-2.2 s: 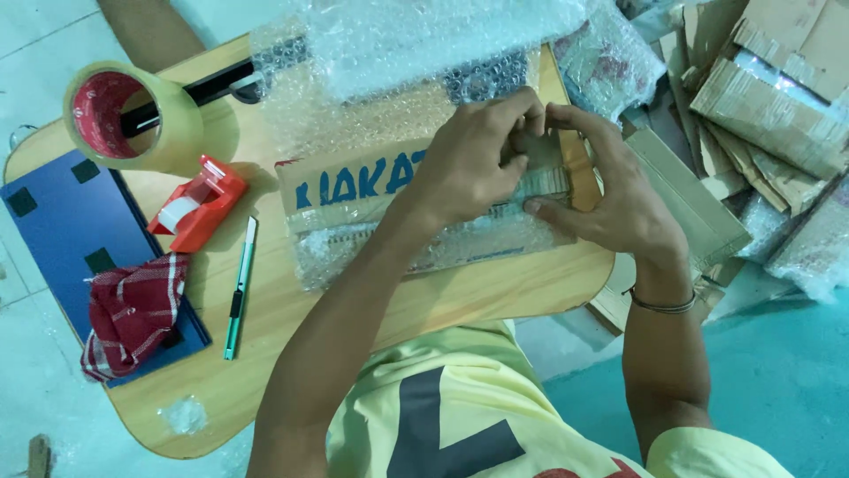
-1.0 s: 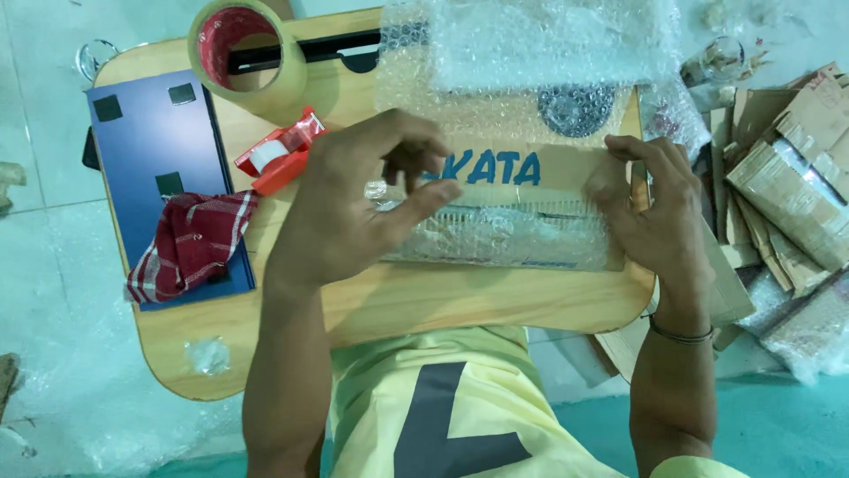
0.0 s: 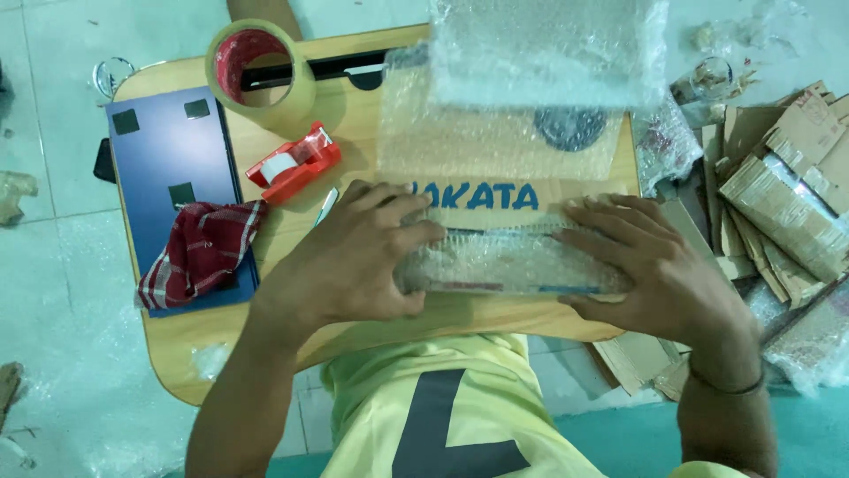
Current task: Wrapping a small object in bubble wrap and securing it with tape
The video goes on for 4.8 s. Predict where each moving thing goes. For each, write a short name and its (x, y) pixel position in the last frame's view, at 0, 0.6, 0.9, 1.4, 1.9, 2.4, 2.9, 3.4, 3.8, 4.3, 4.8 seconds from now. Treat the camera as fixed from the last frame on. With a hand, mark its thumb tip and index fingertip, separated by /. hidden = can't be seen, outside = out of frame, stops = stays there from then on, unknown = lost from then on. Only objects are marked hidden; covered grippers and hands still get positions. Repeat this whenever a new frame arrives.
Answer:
bubble wrap sheet: (501, 173) (500, 192) (497, 183) (511, 199) (509, 231) (499, 241) (500, 242) (500, 239) (499, 238) (501, 239) (512, 245)
left hand: (417, 294)/(436, 233) (449, 153)/(478, 23) (449, 132)/(456, 83) (459, 167)/(455, 150) (419, 238)/(452, 205) (418, 279)/(436, 262) (423, 284)/(435, 265) (420, 300)/(431, 282) (422, 298)/(429, 284) (425, 299)/(429, 285) (428, 302)/(435, 290)
right hand: (566, 306)/(559, 234) (550, 321)/(550, 226) (563, 291)/(568, 199) (569, 146)/(576, 111) (588, 228)/(596, 185) (583, 272)/(579, 255) (579, 283)/(572, 258) (575, 306)/(576, 257) (571, 278)/(576, 257) (566, 277)/(581, 256) (581, 277)/(584, 265)

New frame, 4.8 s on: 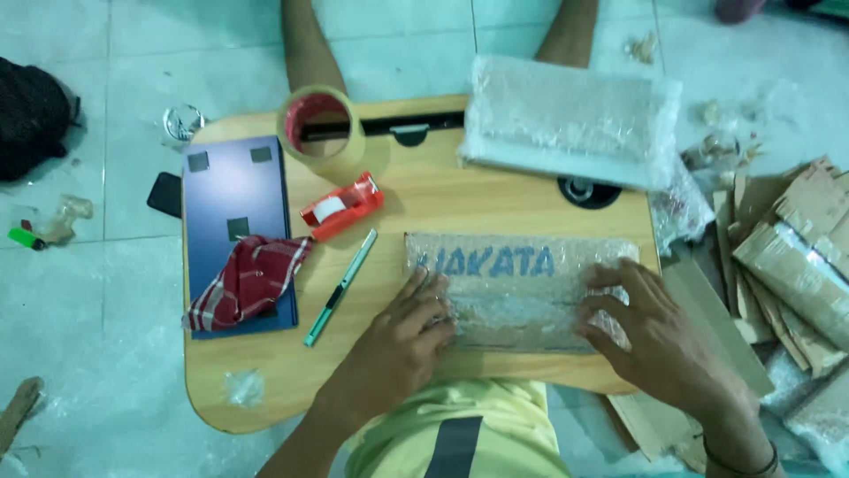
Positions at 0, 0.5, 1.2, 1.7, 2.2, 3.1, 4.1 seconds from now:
cardboard packet with blue lettering: (521, 292) (524, 294) (519, 280) (514, 273) (511, 265) (493, 253) (493, 253)
bubble wrap sheet: (521, 293) (524, 297) (518, 283) (514, 275) (510, 266) (493, 253) (493, 253)
left hand: (443, 342)/(450, 331) (447, 340)/(460, 328) (451, 339)/(452, 313) (439, 335)/(446, 306) (439, 338)/(447, 309) (460, 324)/(472, 280) (354, 229)/(309, 180)
right hand: (586, 329)/(588, 318) (568, 352)/(566, 303) (559, 339)/(568, 300) (565, 336)/(563, 294) (560, 327)/(556, 289) (495, 334)/(485, 274) (489, 327)/(485, 269)

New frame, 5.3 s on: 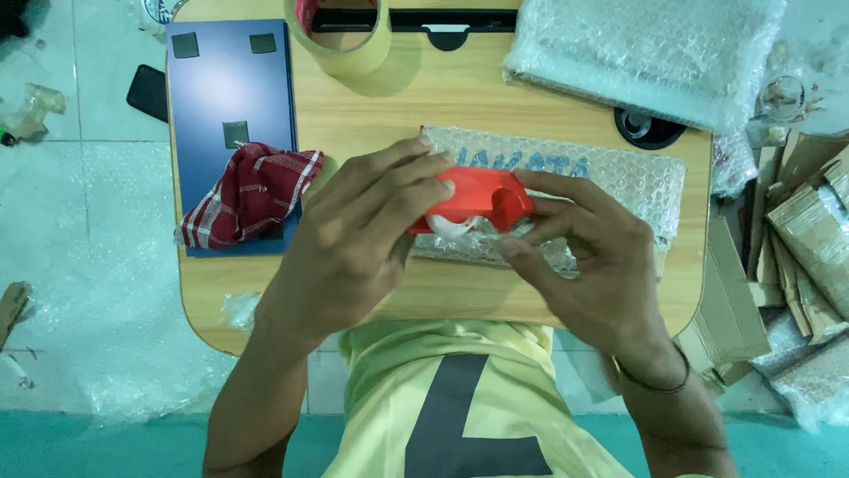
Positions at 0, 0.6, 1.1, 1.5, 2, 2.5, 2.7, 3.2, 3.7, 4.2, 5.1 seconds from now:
red tape dispenser: (470, 202) (462, 216) (459, 226) (463, 221) (449, 211) (353, 102) (357, 114) stops
left hand: (432, 224)/(446, 188) (413, 242)/(438, 191) (400, 250)/(425, 194) (409, 240)/(426, 187) (406, 232)/(411, 171) (358, 134)/(314, 104) (372, 161)/(310, 92) (452, 287)/(479, 227) (459, 305)/(460, 299) (441, 248)/(445, 236) (431, 260)/(433, 248)
right hand: (504, 255)/(520, 248) (533, 268)/(558, 264) (523, 262)/(541, 265) (531, 250)/(544, 254) (548, 245)/(561, 255) (522, 266)/(520, 250) (508, 284)/(505, 264) (483, 291)/(516, 199) (505, 305)/(488, 198) (466, 262)/(465, 238) (457, 261)/(457, 226)

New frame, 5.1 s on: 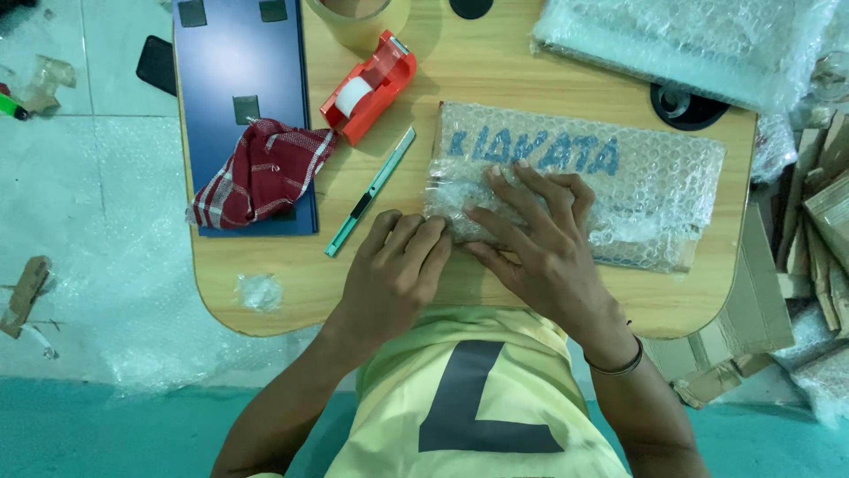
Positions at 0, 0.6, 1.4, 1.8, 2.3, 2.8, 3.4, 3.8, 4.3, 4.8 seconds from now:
red tape dispenser: (369, 88) (369, 88) (369, 88) (369, 88) (369, 88) (369, 88) (445, 128) (489, 153) (473, 158) (469, 160)
left hand: (442, 245)/(444, 232) (438, 255)/(437, 246) (448, 281)/(423, 270) (431, 235)/(445, 211) (397, 238)/(407, 207) (371, 139)/(345, 91) (422, 166)/(431, 95) (480, 178)/(493, 128) (428, 178)/(467, 134) (411, 181)/(461, 135)
right hand: (468, 246)/(470, 210) (463, 244)/(459, 220) (461, 246)/(456, 220) (463, 247)/(459, 220) (497, 292)/(513, 227) (647, 215)/(652, 221) (661, 198)/(665, 191) (509, 189)/(534, 140) (543, 196)/(564, 203) (542, 197)/(572, 194)

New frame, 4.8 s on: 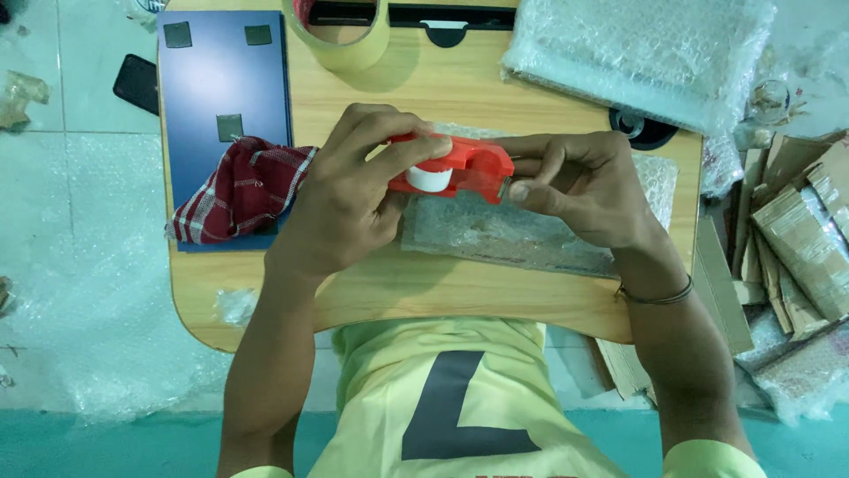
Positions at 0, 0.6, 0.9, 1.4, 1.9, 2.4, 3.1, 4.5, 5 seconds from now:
red tape dispenser: (451, 167) (464, 173) (467, 176) (421, 143) (353, 105) stops
left hand: (397, 189)/(444, 144) (413, 191)/(455, 149) (419, 194)/(457, 154) (395, 170)/(400, 113) (353, 151)/(329, 84) (482, 215)/(501, 214) (456, 269)/(457, 259) (522, 261)/(522, 256) (507, 283)/(499, 268)
right hand: (519, 203)/(546, 199) (529, 199)/(541, 193) (535, 201)/(543, 196) (566, 179)/(566, 178) (532, 194)/(523, 177) (513, 251)/(472, 139) (558, 207)/(494, 156) (535, 262)/(531, 224) (529, 260)/(530, 220)

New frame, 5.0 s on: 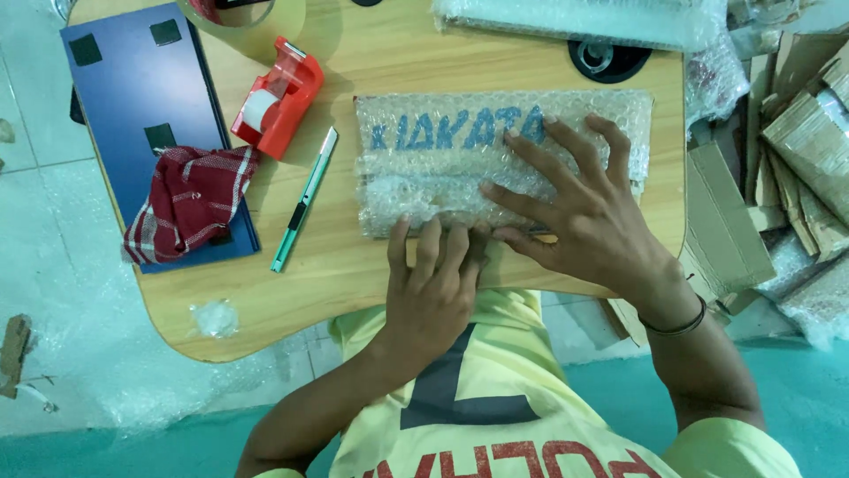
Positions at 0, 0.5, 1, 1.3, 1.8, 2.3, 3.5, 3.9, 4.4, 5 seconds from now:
red tape dispenser: (277, 100) (277, 100) (277, 100) (277, 100) (291, 103) (369, 127) (396, 149) stops
left hand: (473, 257)/(463, 242) (480, 281)/(465, 264) (383, 241)/(365, 231) (283, 170)/(185, 130) (297, 156)/(251, 129) (337, 178)/(308, 146) (334, 155)/(349, 146) (339, 158)/(352, 151) (340, 164)/(335, 146) (340, 164)/(328, 143)
right hand: (492, 230)/(485, 187) (479, 207)/(493, 186) (523, 265)/(534, 221) (610, 211)/(613, 200) (562, 218)/(583, 217) (498, 200)/(487, 179) (399, 177)/(416, 161) (397, 178)/(425, 156) (412, 190)/(432, 169) (422, 173)/(452, 165)

